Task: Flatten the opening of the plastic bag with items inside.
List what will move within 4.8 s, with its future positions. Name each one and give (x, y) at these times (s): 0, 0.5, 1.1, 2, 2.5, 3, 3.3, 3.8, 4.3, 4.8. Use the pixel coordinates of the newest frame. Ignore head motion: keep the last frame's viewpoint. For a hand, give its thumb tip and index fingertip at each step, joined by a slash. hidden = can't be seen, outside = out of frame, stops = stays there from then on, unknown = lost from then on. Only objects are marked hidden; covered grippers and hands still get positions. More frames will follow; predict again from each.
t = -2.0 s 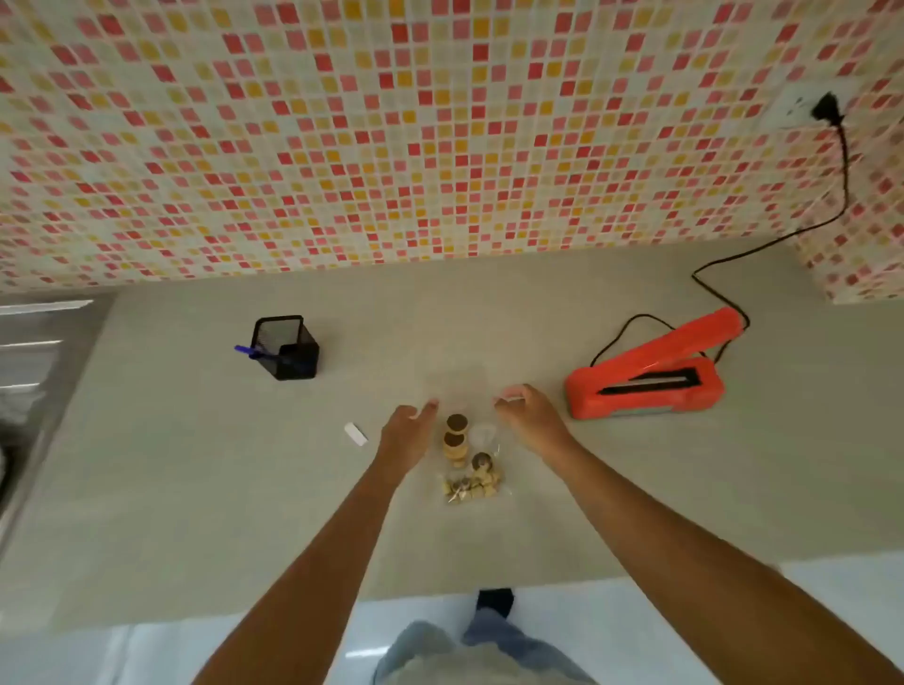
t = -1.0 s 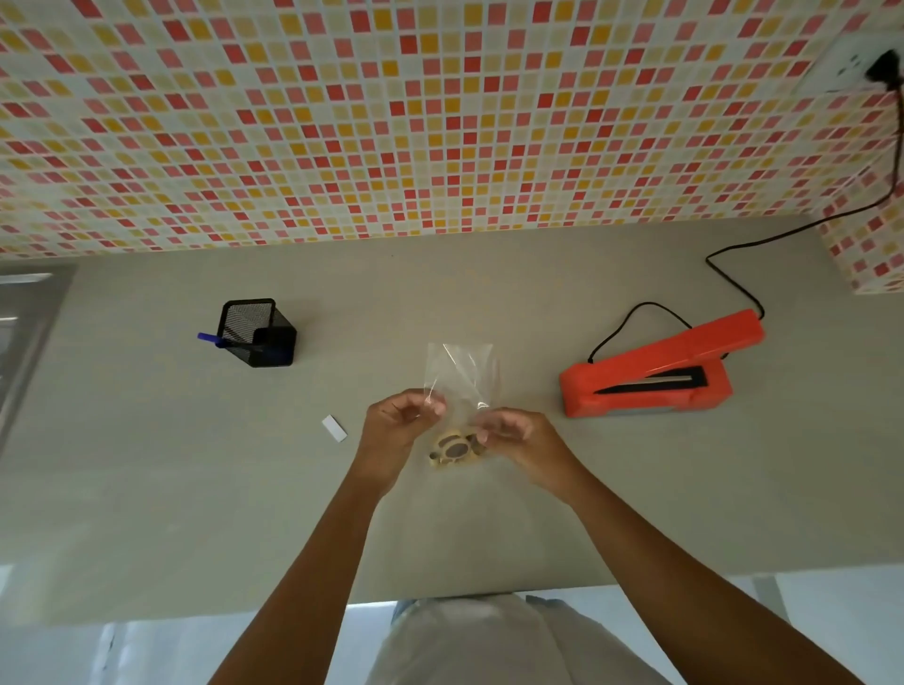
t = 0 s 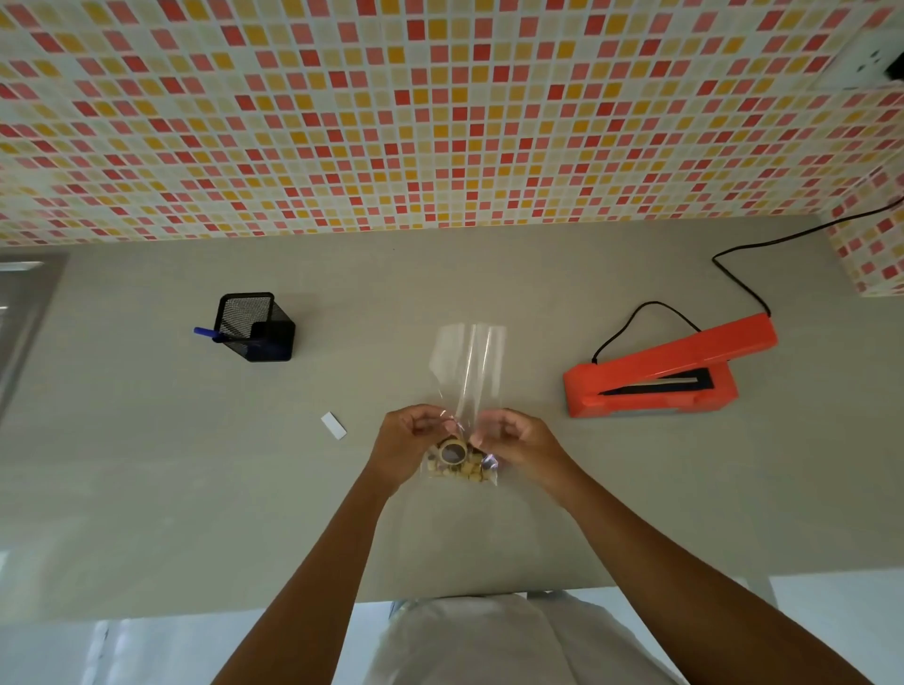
left hand: (452, 429)/(451, 420) (461, 428)/(452, 420) (445, 432)/(444, 427) (446, 425)/(438, 423) (445, 423)/(441, 436) (482, 461)/(469, 440) (486, 471)/(466, 448) stops
right hand: (474, 440)/(476, 423) (472, 436)/(474, 432) (470, 441)/(495, 445) (464, 413)/(471, 417) (478, 391)/(455, 407) (458, 375)/(429, 408) (465, 348)/(435, 381) (484, 303)/(455, 323) (470, 371)/(433, 402) (477, 340)/(446, 368)

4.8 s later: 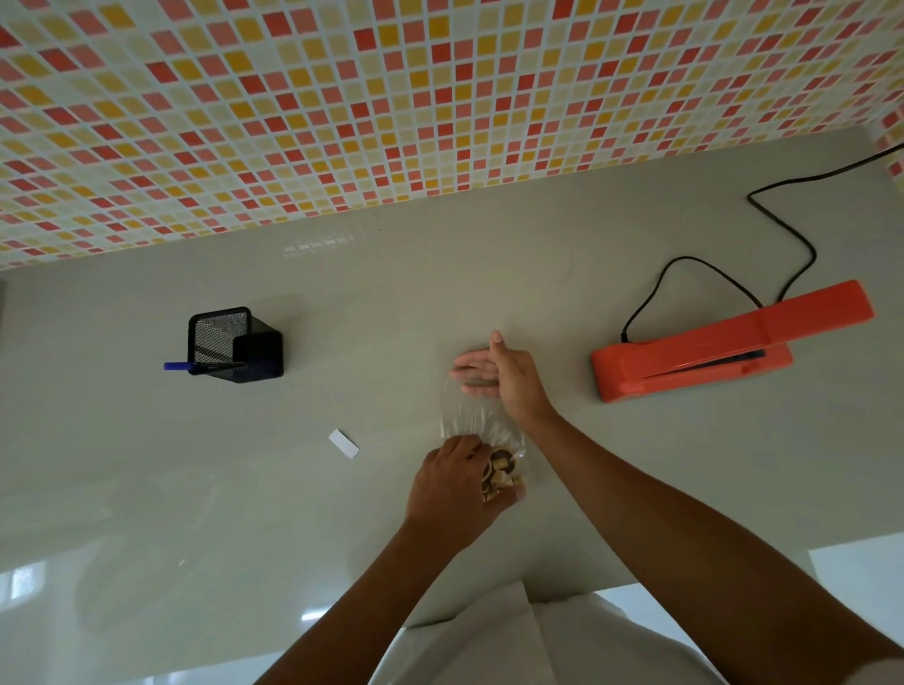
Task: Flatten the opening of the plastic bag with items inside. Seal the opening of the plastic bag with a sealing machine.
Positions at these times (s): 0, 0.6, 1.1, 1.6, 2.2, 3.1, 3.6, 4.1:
clear plastic bag of cookies: (483, 424) (493, 427) (490, 427) (483, 429) (504, 454) (761, 487) (763, 461) (742, 455)
left hand: (525, 489)/(495, 451) (484, 425)/(489, 416) (479, 431)/(483, 417) (450, 368)/(430, 357) (475, 396)/(486, 396) (737, 448)/(743, 453) (724, 404)/(726, 406) (713, 401)/(719, 409)
right hand: (492, 334)/(459, 365) (529, 345)/(525, 333) (498, 371)/(506, 361) (489, 364)/(487, 361) (533, 405)/(523, 405) (805, 459)/(786, 460) (776, 389)/(785, 415) (755, 392)/(740, 404)

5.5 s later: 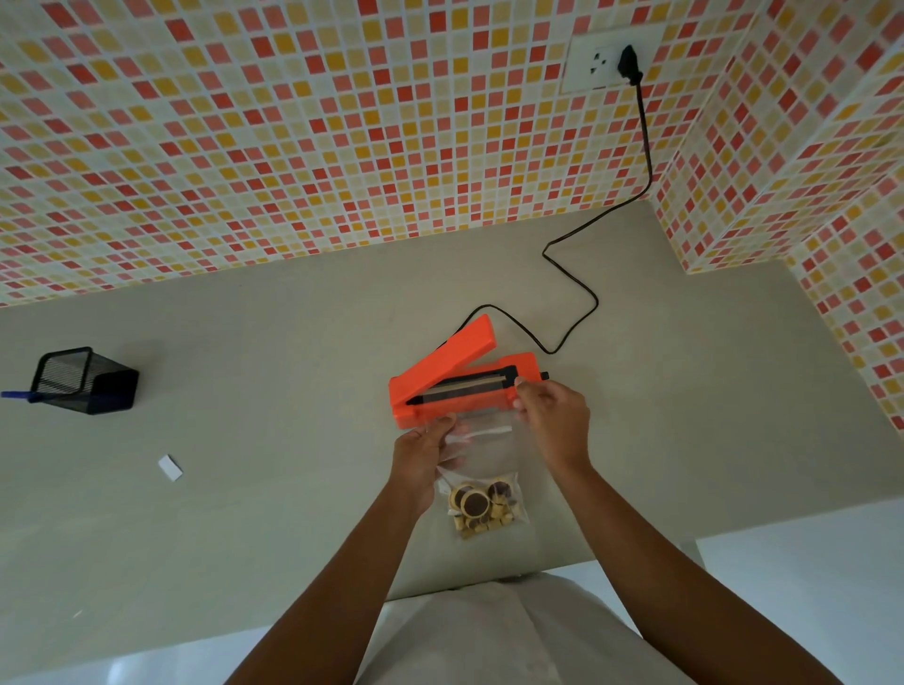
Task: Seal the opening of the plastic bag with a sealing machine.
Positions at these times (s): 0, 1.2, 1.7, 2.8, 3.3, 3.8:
right hand: (520, 383)/(515, 399) (507, 326)/(513, 328) (526, 339)/(531, 344) (522, 352)/(531, 360) stops

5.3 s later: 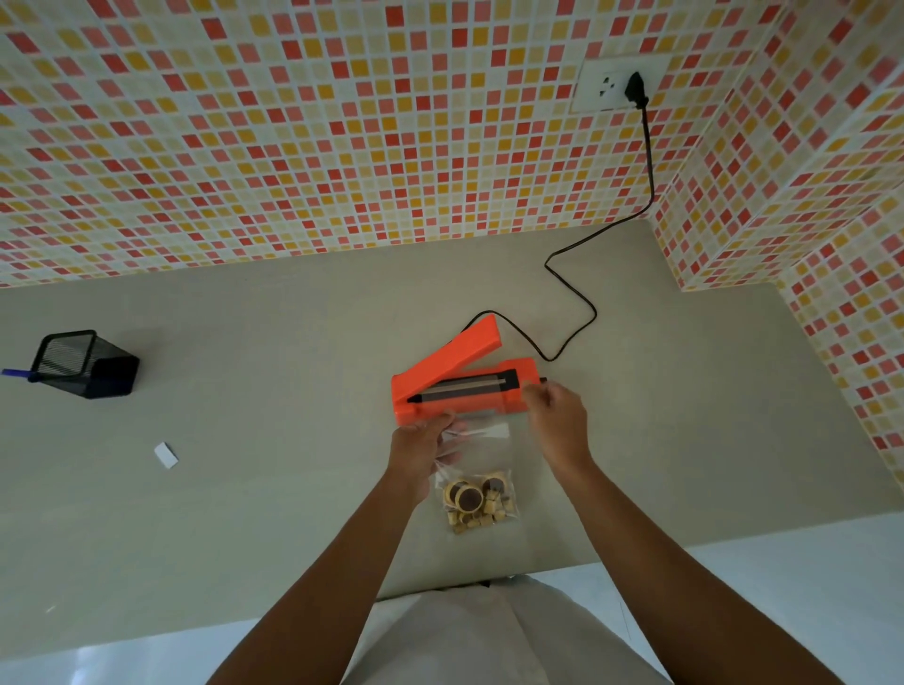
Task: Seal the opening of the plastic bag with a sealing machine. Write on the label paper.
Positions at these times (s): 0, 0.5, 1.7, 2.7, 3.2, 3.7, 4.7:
clear plastic bag of cookies: (473, 455) (476, 454) (191, 480) (192, 440) (197, 437) (198, 436) (149, 452)
left hand: (453, 414)/(457, 417) (460, 413)/(463, 416) (224, 456)/(237, 453) (222, 404)/(224, 408) (220, 412)/(218, 416) (212, 412)/(204, 410) (42, 405)/(28, 408)
right hand: (527, 380)/(532, 411) (498, 420)/(496, 431) (278, 465)/(276, 462) (266, 420)/(275, 431) (265, 419)/(266, 422) (264, 418)/(277, 420) (109, 392)/(108, 391)

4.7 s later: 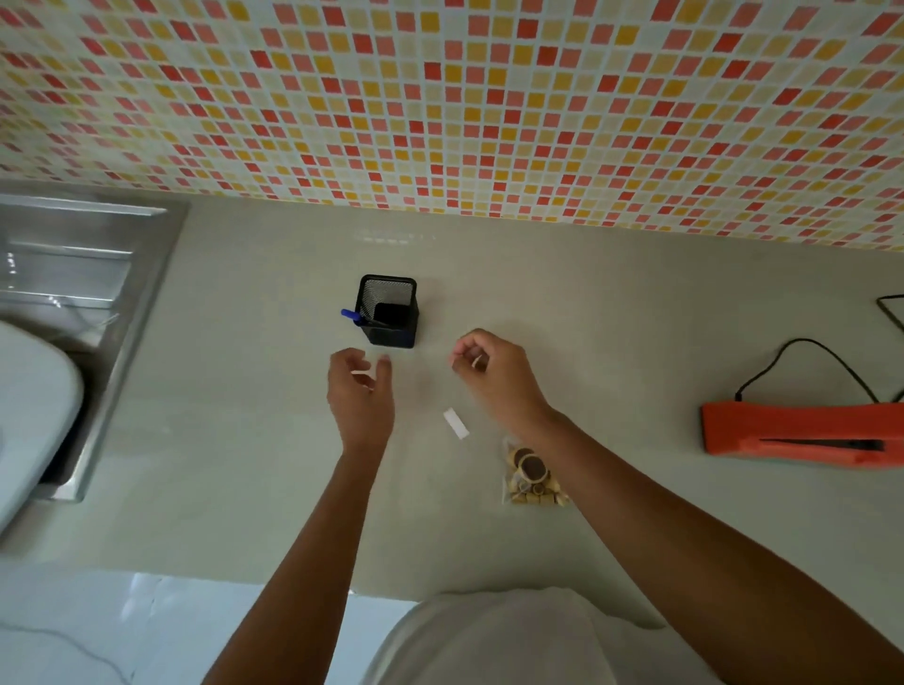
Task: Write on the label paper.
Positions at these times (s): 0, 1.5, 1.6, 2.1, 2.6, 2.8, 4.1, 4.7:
blue marker pen: (360, 318) (502, 339) (508, 344) (559, 334) (531, 369) (526, 372) (516, 395) (510, 399)
small blue marker cap: hidden (462, 359) (454, 365) (421, 393) stops
left hand: (382, 358)/(365, 356) (455, 361)/(459, 379) (460, 362)/(462, 389) (419, 402)/(424, 396) (416, 409)/(425, 395) (435, 418)/(441, 396) (462, 430)/(459, 426) (465, 441)/(451, 437)
right hand: (456, 360)/(456, 360) (471, 332)/(464, 355) (480, 335)/(473, 359) (534, 323)/(529, 341) (503, 355)/(492, 374) (498, 359)/(489, 377) (498, 362)/(477, 390) (486, 380)/(475, 407)

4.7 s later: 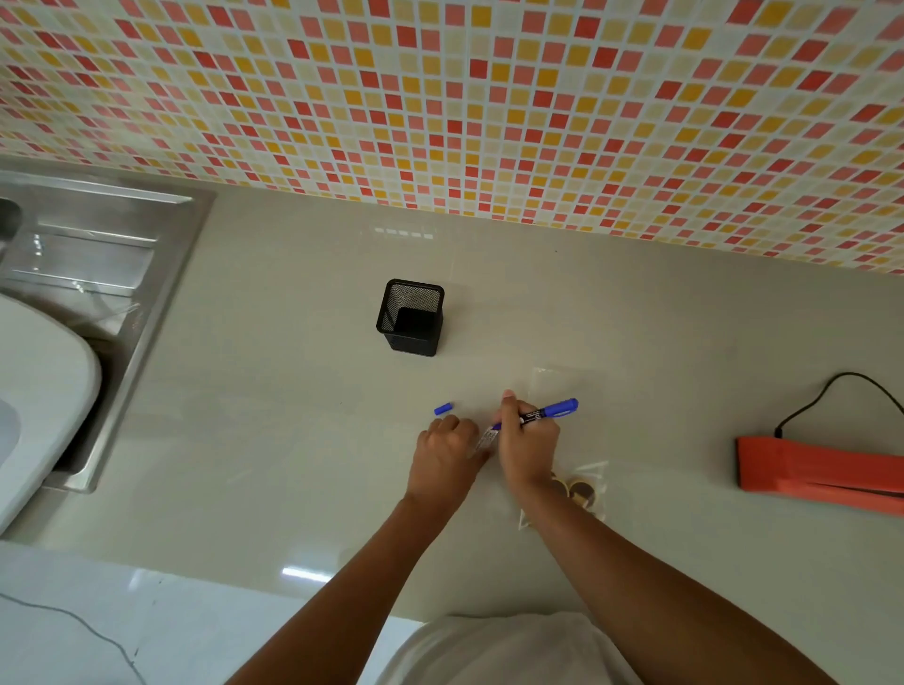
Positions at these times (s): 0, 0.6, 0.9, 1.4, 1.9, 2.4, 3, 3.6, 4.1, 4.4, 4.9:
blue marker pen: (533, 417) (516, 417) (515, 417) (514, 418) (516, 417) (520, 419) (522, 419) (512, 422) stops
left hand: (483, 459)/(470, 454) (475, 448)/(473, 454) (473, 449)/(470, 459) (476, 439)/(472, 448) stops
right hand: (509, 396)/(496, 424) (489, 409)/(501, 440) (487, 405)/(501, 441) (486, 410)/(501, 442) (487, 409)/(499, 442) (494, 408)/(507, 441) (500, 407)/(510, 442) (486, 415)/(494, 449) stops

